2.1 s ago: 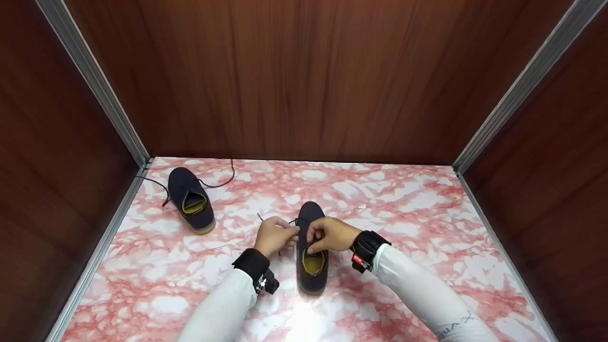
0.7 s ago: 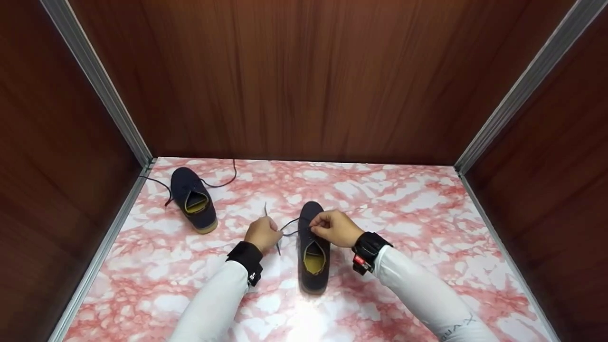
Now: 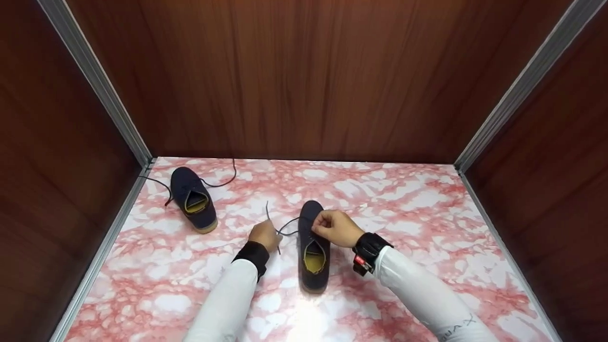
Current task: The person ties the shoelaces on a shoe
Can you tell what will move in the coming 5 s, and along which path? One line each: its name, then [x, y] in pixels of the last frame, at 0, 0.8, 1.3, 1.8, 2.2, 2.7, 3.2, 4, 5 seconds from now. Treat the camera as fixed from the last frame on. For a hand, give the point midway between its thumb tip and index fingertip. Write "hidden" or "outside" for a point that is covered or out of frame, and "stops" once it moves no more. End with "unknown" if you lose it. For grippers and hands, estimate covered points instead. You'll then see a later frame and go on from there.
left hand: [281, 232] [276, 233] [279, 232] [292, 225] [301, 229] [313, 233] [323, 239] [304, 227] [316, 217]
right hand: [319, 227] [321, 223] [325, 219] [328, 218] [329, 217] [329, 218] [329, 218] [329, 219] [324, 221]

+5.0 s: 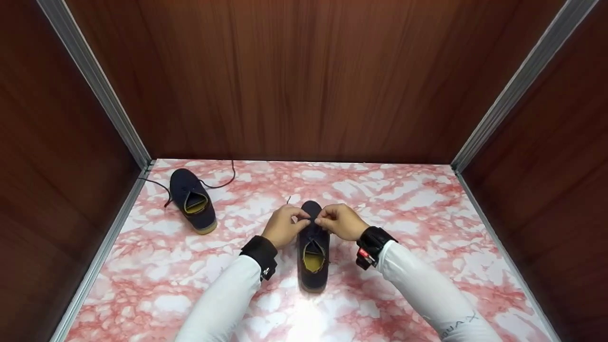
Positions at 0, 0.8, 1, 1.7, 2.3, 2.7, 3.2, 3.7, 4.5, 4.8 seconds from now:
left hand: [315, 217] [312, 217] [311, 217] [309, 216] [304, 214] [301, 217] [299, 218] [297, 220] [309, 221] [314, 220]
right hand: [322, 221] [322, 237] [321, 244] [326, 241] [341, 229] [344, 229] [354, 227] [355, 229] [339, 243] [331, 243]

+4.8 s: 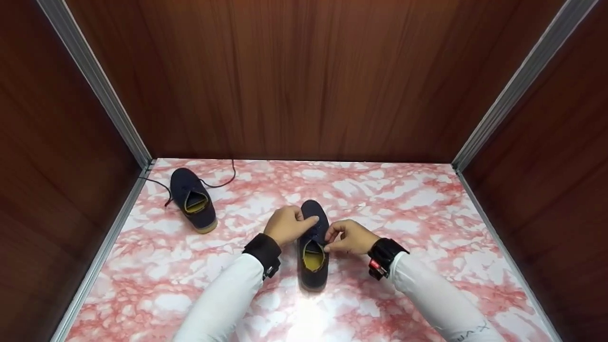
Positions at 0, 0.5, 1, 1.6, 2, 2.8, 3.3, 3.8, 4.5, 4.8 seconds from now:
left hand: [313, 219] [309, 224] [310, 225] [309, 231] [311, 227] [310, 226] [312, 226] [312, 227] stops
right hand: [331, 243] [330, 240] [332, 234] [329, 233] [329, 230] stops

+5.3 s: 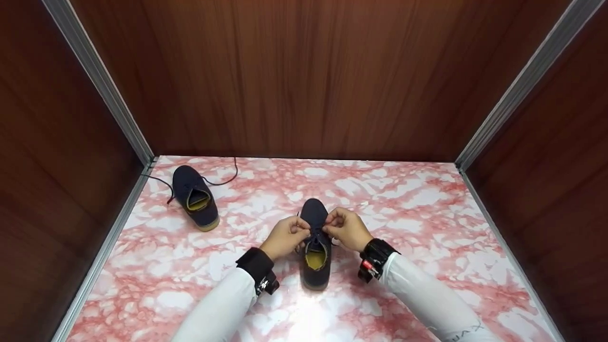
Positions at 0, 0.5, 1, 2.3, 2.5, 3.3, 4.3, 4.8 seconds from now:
left hand: [315, 228] [315, 227] [314, 226] [311, 224] [311, 223] [313, 222] [297, 223] [294, 225]
right hand: [330, 224] [326, 225] [330, 222] [327, 226] [327, 230] [328, 233] [341, 223] [343, 228]

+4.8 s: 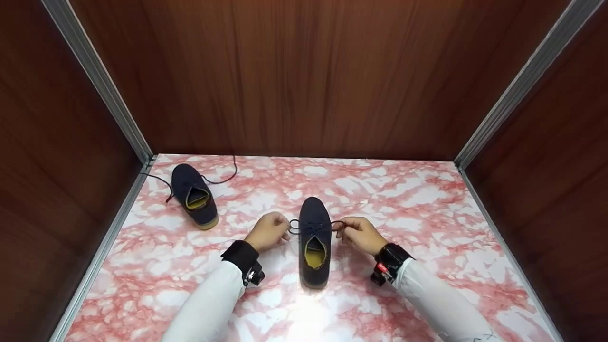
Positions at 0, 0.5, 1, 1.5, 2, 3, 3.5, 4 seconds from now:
left hand: [293, 223] [298, 222] [305, 218] [309, 221] [308, 217] [302, 219] [291, 222] [294, 222]
right hand: [342, 226] [334, 226] [332, 230] [342, 230] [343, 233] [352, 220] [359, 224] [346, 236]

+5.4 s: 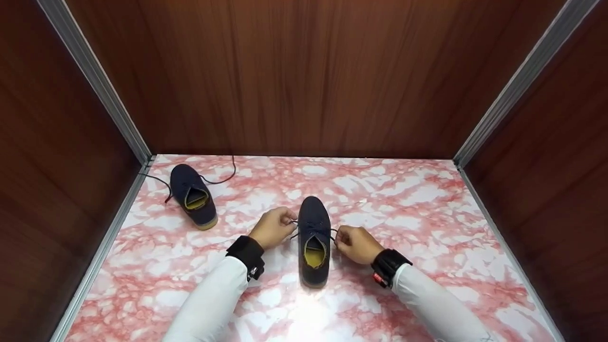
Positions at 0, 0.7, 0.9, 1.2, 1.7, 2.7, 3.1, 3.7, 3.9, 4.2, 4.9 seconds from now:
left hand: [300, 220] [303, 218] [303, 219] [299, 221] [295, 224] [286, 231] [293, 232] [291, 216] [295, 225] [303, 246] [313, 257]
right hand: [342, 241] [342, 230] [343, 235] [349, 223] [357, 223] [365, 227] [359, 233] [349, 225] [344, 235] [338, 249] [329, 256]

